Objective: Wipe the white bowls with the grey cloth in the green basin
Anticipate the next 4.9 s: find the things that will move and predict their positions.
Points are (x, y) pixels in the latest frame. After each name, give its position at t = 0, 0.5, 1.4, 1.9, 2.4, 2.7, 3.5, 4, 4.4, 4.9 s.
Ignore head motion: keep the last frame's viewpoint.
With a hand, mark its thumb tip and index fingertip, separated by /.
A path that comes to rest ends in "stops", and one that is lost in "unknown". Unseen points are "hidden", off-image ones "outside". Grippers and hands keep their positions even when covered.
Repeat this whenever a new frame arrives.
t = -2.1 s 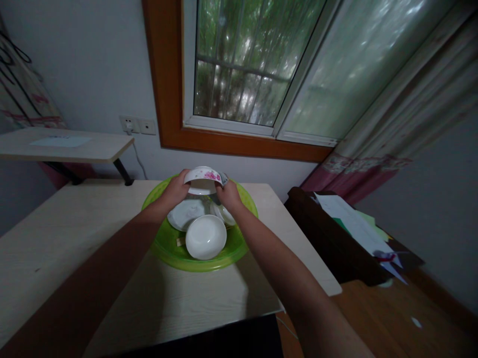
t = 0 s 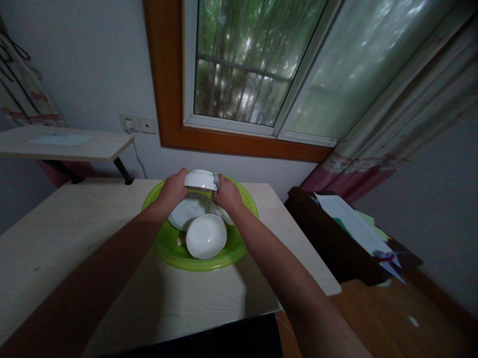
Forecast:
grey cloth: (217, 181) (226, 178) (221, 179) (227, 178) (217, 180) (225, 178) (217, 178) (204, 182) (218, 185) (212, 179)
right hand: (217, 189)/(215, 180) (220, 182)/(216, 179) (220, 186)/(217, 178) (220, 183)/(216, 177) (219, 187)/(216, 177) (221, 183)/(217, 178) (216, 186)/(212, 173) (200, 190)/(199, 171) (215, 176)/(212, 183) (211, 180)/(205, 175)

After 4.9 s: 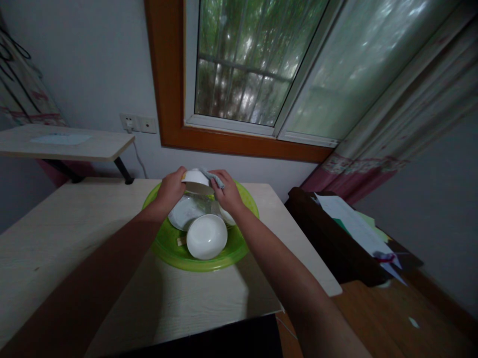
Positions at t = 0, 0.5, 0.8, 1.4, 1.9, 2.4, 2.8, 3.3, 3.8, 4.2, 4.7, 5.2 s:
grey cloth: (213, 179) (220, 185) (220, 189) (208, 180) (216, 180) (197, 185) (210, 179) (200, 184) (201, 183) (204, 182) (202, 183) (213, 179)
right hand: (211, 181)/(205, 175) (219, 176)/(216, 183) (218, 178)/(215, 186) (208, 184)/(201, 176) (214, 177)/(207, 171) (192, 202)/(190, 175) (210, 180)/(206, 169) (194, 198)/(193, 175) (204, 185)/(200, 174) (203, 191)/(201, 175) (203, 192)/(200, 177) (213, 187)/(215, 181)

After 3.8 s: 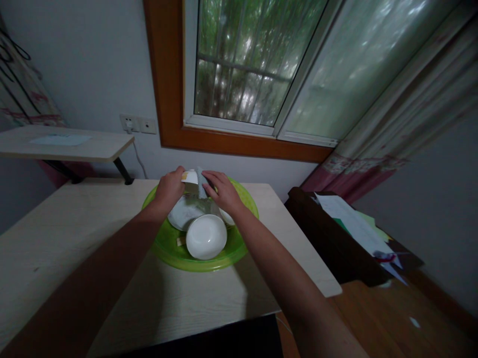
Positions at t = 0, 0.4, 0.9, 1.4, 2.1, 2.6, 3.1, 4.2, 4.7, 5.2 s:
white bowl with flower pattern: (192, 180) (194, 180) (195, 182) (201, 182) (206, 178) (201, 179) (197, 177) (196, 182) (195, 181) (193, 177)
grey cloth: (201, 183) (204, 182) (202, 183) (212, 179) (224, 175) (219, 178) (214, 178) (200, 175) stops
left hand: (180, 180)/(185, 176) (182, 183)/(186, 176) (185, 184)/(189, 177) (188, 181)/(192, 174) (193, 181)/(191, 178) (187, 181)/(190, 177) (180, 181)/(185, 172) stops
right hand: (204, 186)/(200, 174) (203, 191)/(200, 175) (203, 192)/(199, 178) (213, 187)/(215, 181) (221, 182)/(220, 172) (211, 183)/(216, 174) (208, 183)/(213, 172) (210, 187)/(199, 176) (212, 187)/(201, 177) (213, 189)/(200, 183)

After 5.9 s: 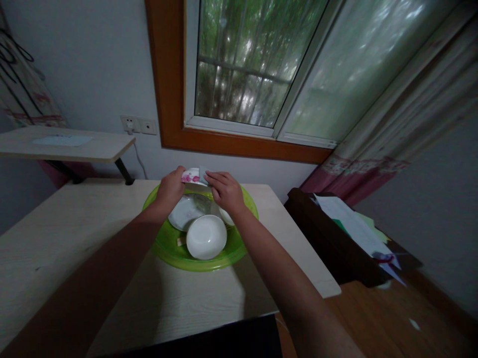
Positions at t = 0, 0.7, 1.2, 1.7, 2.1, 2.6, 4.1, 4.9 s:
white bowl with flower pattern: (193, 178) (190, 178) (193, 180) (196, 183) (198, 180) (198, 179) (196, 189) (197, 189)
grey cloth: (204, 176) (199, 176) (201, 175) (200, 175) (214, 181) (217, 183) (206, 179) (207, 178)
left hand: (181, 181)/(186, 174) (181, 182)/(187, 174) (183, 182)/(188, 175) (183, 183)/(192, 173) (181, 182)/(189, 171) (181, 182)/(189, 169) (190, 180)/(198, 172) (191, 180)/(199, 173)
right hand: (212, 187)/(201, 179) (206, 192)/(195, 187) (210, 189)/(198, 180) (205, 192)/(199, 175) (209, 189)/(211, 176) (210, 193)/(211, 175) (210, 186)/(202, 179) (212, 183)/(203, 179)

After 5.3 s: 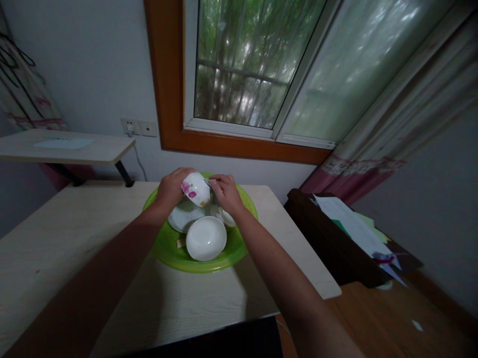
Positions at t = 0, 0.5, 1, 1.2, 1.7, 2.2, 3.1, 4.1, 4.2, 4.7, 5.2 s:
white bowl with flower pattern: (196, 189) (195, 186) (187, 180) (190, 180) (197, 181) (204, 183) (198, 181) (201, 180) (203, 180) (205, 181) (197, 179)
grey cloth: (211, 187) (214, 189) (196, 177) (203, 184) (213, 183) (212, 181) (211, 178) hidden hidden hidden (215, 184)
left hand: (189, 181)/(195, 173) (186, 181)/(193, 174) (181, 180)/(189, 175) (176, 180)/(184, 173) (181, 183)/(189, 176) (191, 183)/(195, 173) (184, 184)/(190, 176) (183, 183)/(192, 172) (185, 184)/(193, 173) (191, 188)/(193, 183) (184, 183)/(188, 178)
right hand: (212, 182)/(206, 186) (212, 183)/(208, 182) (198, 195)/(189, 186) (202, 190)/(199, 179) (209, 191)/(208, 176) (219, 188)/(214, 180) (213, 189)/(208, 172) (216, 193)/(210, 180) (218, 190)/(212, 179) (219, 189)/(213, 177) (212, 190)/(208, 173)

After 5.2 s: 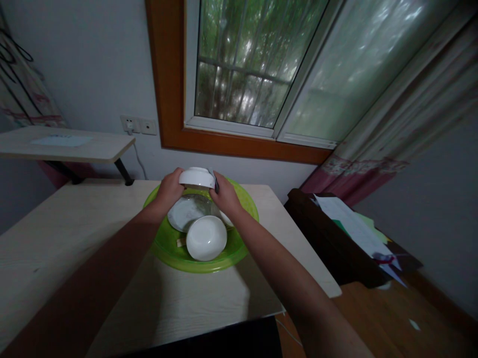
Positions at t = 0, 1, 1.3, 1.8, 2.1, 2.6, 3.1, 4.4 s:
white bowl with flower pattern: (197, 178) (195, 177) (192, 178) (190, 178) (190, 174) (192, 181) (197, 191) (199, 190)
grey cloth: (216, 183) (214, 181) (205, 182) (199, 180) (209, 182) (203, 184) (198, 179) (210, 179)
left hand: (184, 182)/(188, 177) (181, 180)/(186, 173) (180, 180)/(184, 173) (183, 180)/(187, 177) (178, 177)/(181, 173) (183, 182)/(188, 177) (194, 184)/(197, 178) (193, 185)/(197, 174)
right hand: (212, 189)/(209, 172) (211, 191)/(208, 177) (205, 191)/(201, 173) (201, 191)/(195, 177) (210, 184)/(207, 174) (201, 195)/(198, 176) (204, 189)/(196, 179) (214, 183)/(207, 178)

